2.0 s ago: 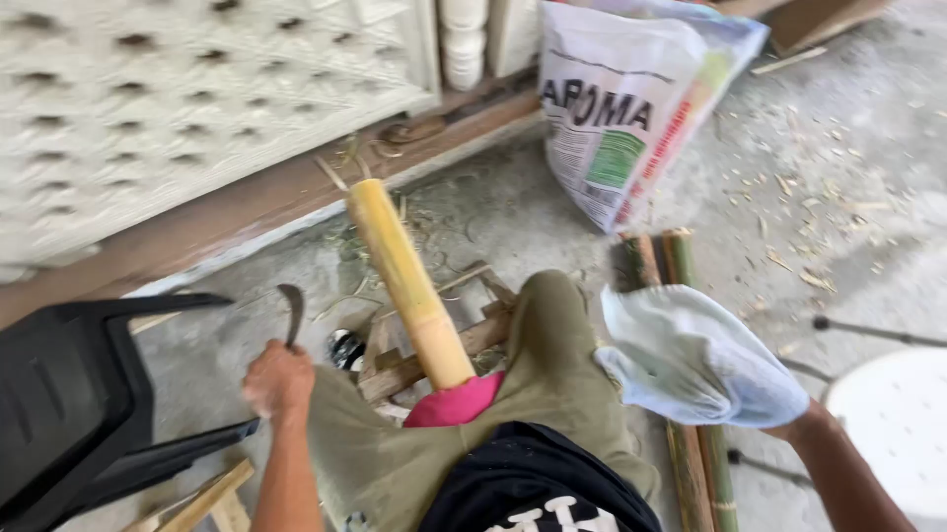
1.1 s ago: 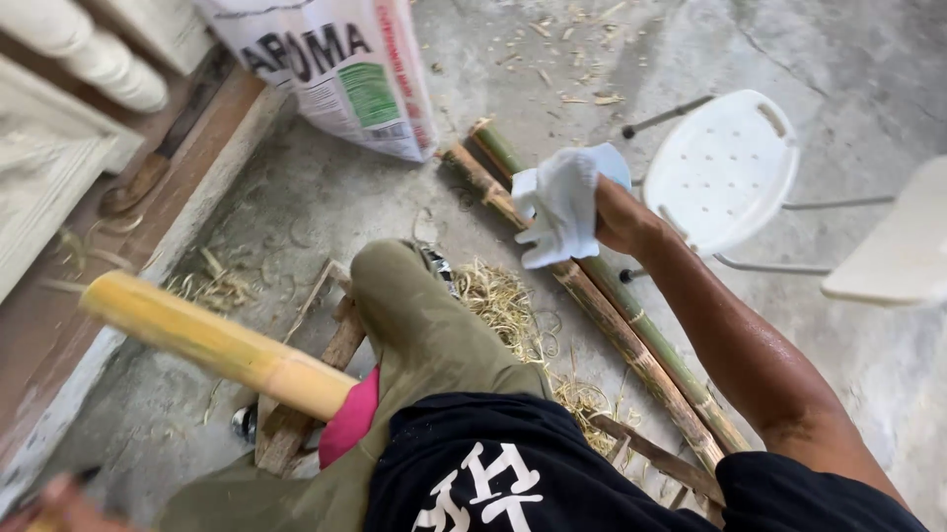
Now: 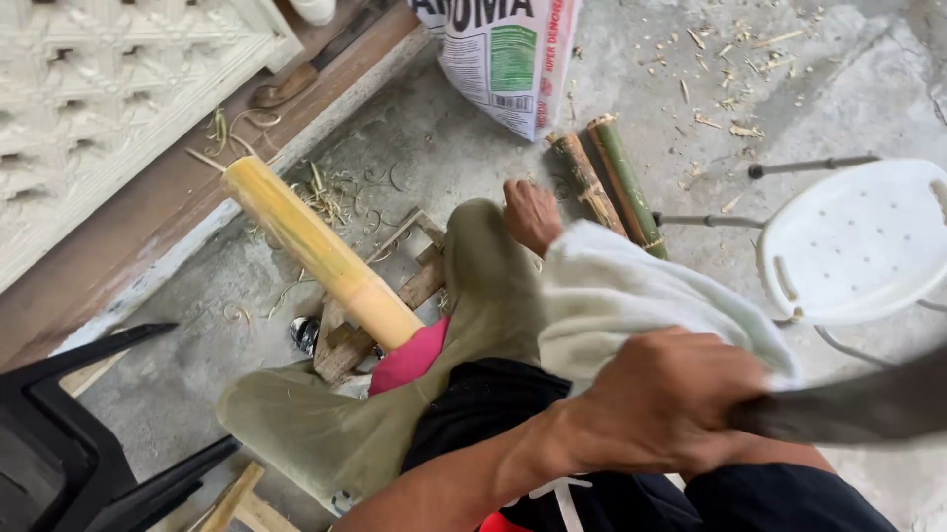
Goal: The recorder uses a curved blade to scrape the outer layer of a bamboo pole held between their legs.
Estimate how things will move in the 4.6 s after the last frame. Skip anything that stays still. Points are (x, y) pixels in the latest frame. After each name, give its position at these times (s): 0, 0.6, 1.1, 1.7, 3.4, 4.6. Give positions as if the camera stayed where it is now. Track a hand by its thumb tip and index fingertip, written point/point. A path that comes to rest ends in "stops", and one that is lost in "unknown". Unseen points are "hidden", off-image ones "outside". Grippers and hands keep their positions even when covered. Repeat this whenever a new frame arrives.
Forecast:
curved metal knife: (829, 411) (555, 153) (626, 326) (527, 165) (232, 246) (274, 297)
pale blue cloth: (636, 303) (550, 212) (635, 315) (592, 251) hidden hidden
shaved yellow bamboo pole: (323, 254) (323, 254) (323, 254) (323, 254) (323, 254) (275, 278)
left hand: (759, 404)/(740, 384) (573, 214)/(563, 224) (662, 343)/(628, 346) (526, 229)/(518, 224) (275, 301)/(253, 313) (256, 334)/(250, 351)
right hand: (511, 209)/(511, 202) (527, 185)/(527, 184) (574, 141)/(563, 150) (650, 230)/(629, 237) unknown

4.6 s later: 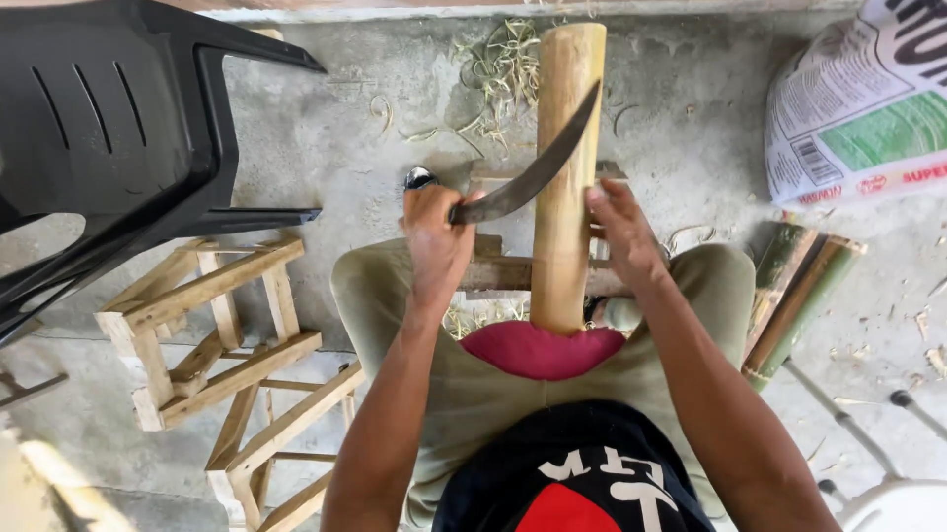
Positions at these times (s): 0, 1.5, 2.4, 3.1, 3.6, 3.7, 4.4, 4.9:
curved metal knife: (530, 185) (546, 47) (550, 80) (553, 201) (540, 52) (545, 83) (551, 140) (552, 153)
shaved yellow bamboo pole: (565, 180) (570, 159) stops
left hand: (480, 201)/(462, 212) (495, 32)/(499, 46) (522, 38)/(510, 50) (520, 168)/(506, 180) unknown
right hand: (591, 204)/(597, 192) (632, 26)/(622, 40) (635, 40)/(624, 63) (629, 167)/(618, 189) (623, 26)/(619, 43) (621, 48)/(614, 62) (635, 94)/(617, 120) (630, 99)/(617, 120)

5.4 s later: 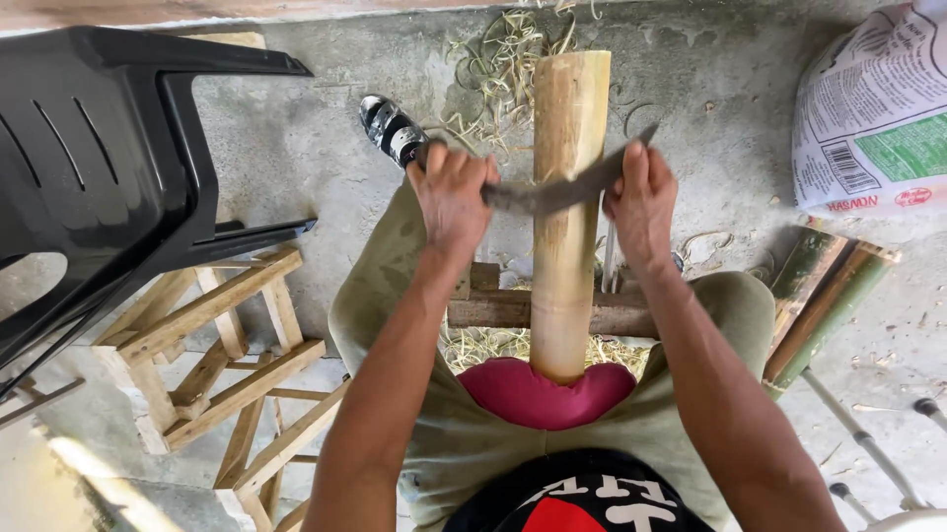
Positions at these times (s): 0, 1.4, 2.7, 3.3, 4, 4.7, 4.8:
curved metal knife: (543, 199) (533, 53) (549, 225) (543, 123) (533, 294) (541, 154) (544, 224)
left hand: (499, 161)/(486, 183) (491, 51)/(485, 63) (505, 201)/(494, 219) (494, 100)/(482, 119) (492, 267)/(480, 285) (496, 146)/(485, 162) (499, 205)/(485, 219)
right hand: (635, 145)/(615, 169) outside/(636, 23) (634, 152)/(622, 178) (645, 34)/(634, 50) (608, 243)/(605, 269) (629, 64)/(617, 93) (624, 157)/(616, 170)

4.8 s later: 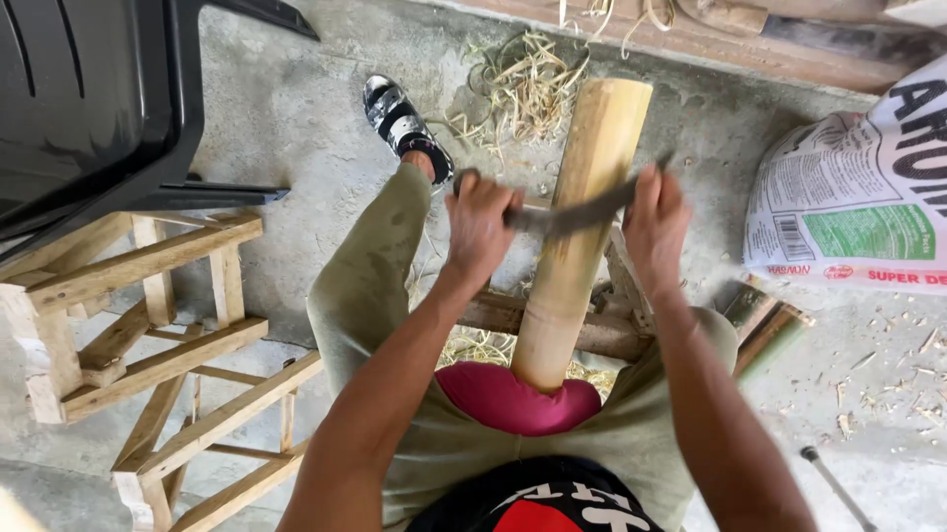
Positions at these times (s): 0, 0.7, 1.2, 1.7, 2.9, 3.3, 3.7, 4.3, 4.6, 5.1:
curved metal knife: (562, 222) (574, 117) (567, 126) (555, 265) (531, 100) (547, 124) (554, 234) (546, 274) (557, 199) (575, 144)
shaved yellow bamboo pole: (579, 236) (579, 236) (579, 236) (579, 236) (576, 225) stops
left hand: (522, 195)/(507, 207) (531, 97)/(518, 114) (525, 106)/(520, 114) (512, 243)/(508, 242) (553, 145)/(562, 165) (545, 141)/(544, 172) (514, 215)/(488, 235) (514, 221)/(495, 238) (522, 144)/(504, 162) (536, 114)/(526, 124)
right hand: (651, 170)/(637, 183) (677, 49)/(664, 74) (664, 45)/(656, 85) (651, 224)/(627, 246) (535, 246)/(597, 217) (561, 248)/(570, 197) (654, 237)/(619, 245) (630, 240)/(606, 266) (662, 159)/(631, 187) (686, 94)/(657, 121)

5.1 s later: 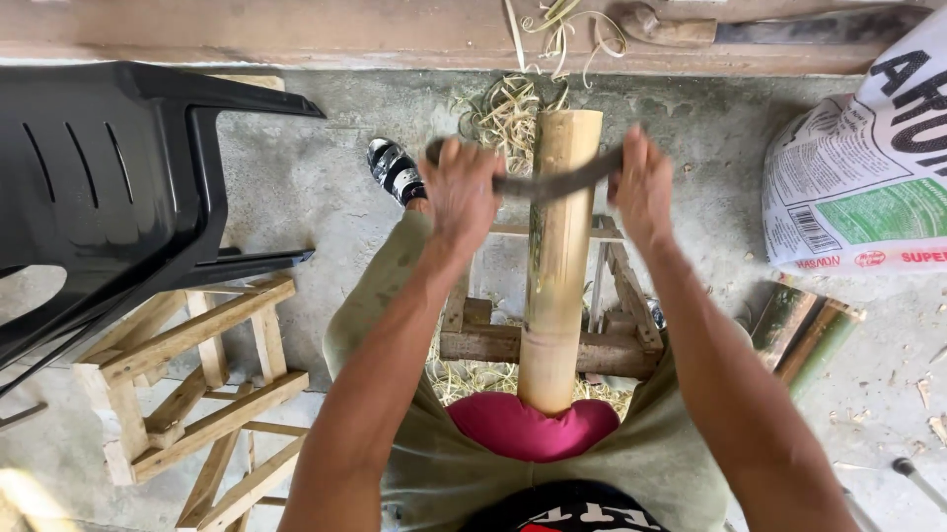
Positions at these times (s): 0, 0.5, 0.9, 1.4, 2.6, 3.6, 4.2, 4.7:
curved metal knife: (542, 188) (537, 275) (539, 121) (535, 318) (527, 334) (536, 238) (530, 231) (537, 247)
left hand: (501, 167)/(493, 177) (498, 238)/(486, 251) (497, 106)/(492, 113) (499, 280)/(484, 297) (488, 297)/(473, 318) (495, 215)/(488, 226) (486, 198)/(474, 218) (494, 229)/(485, 241)
right hand: (637, 128)/(618, 154) (626, 233)/(602, 259) (637, 67)/(620, 100) (619, 276)/(602, 301) (602, 293)/(592, 323) (626, 167)/(608, 200) (618, 163)/(599, 196) (621, 176)/(607, 209)

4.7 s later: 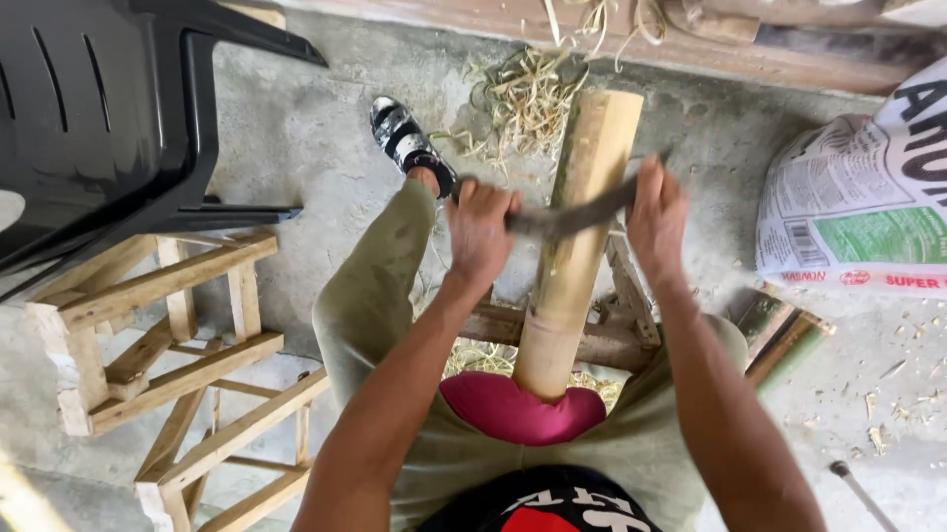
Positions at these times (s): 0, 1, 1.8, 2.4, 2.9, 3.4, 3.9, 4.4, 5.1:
curved metal knife: (559, 222) (562, 124) (572, 142) (553, 211) (568, 154) (539, 270) (571, 87) (544, 277) (544, 124)
left hand: (518, 198)/(508, 210) (522, 105)/(514, 111) (522, 126)/(519, 136) (509, 185)/(502, 196) (526, 137)/(515, 148) (501, 238)/(490, 250) (525, 93)/(519, 86) (501, 241)/(490, 253) (535, 140)/(533, 167)
right hand: (655, 158)/(633, 192) (658, 40)/(652, 84) (660, 82)/(658, 90) (639, 157)/(624, 191) (658, 100)/(660, 91) (609, 229)/(600, 257) (662, 38)/(660, 53) (625, 238)/(606, 263) (632, 125)/(646, 130)

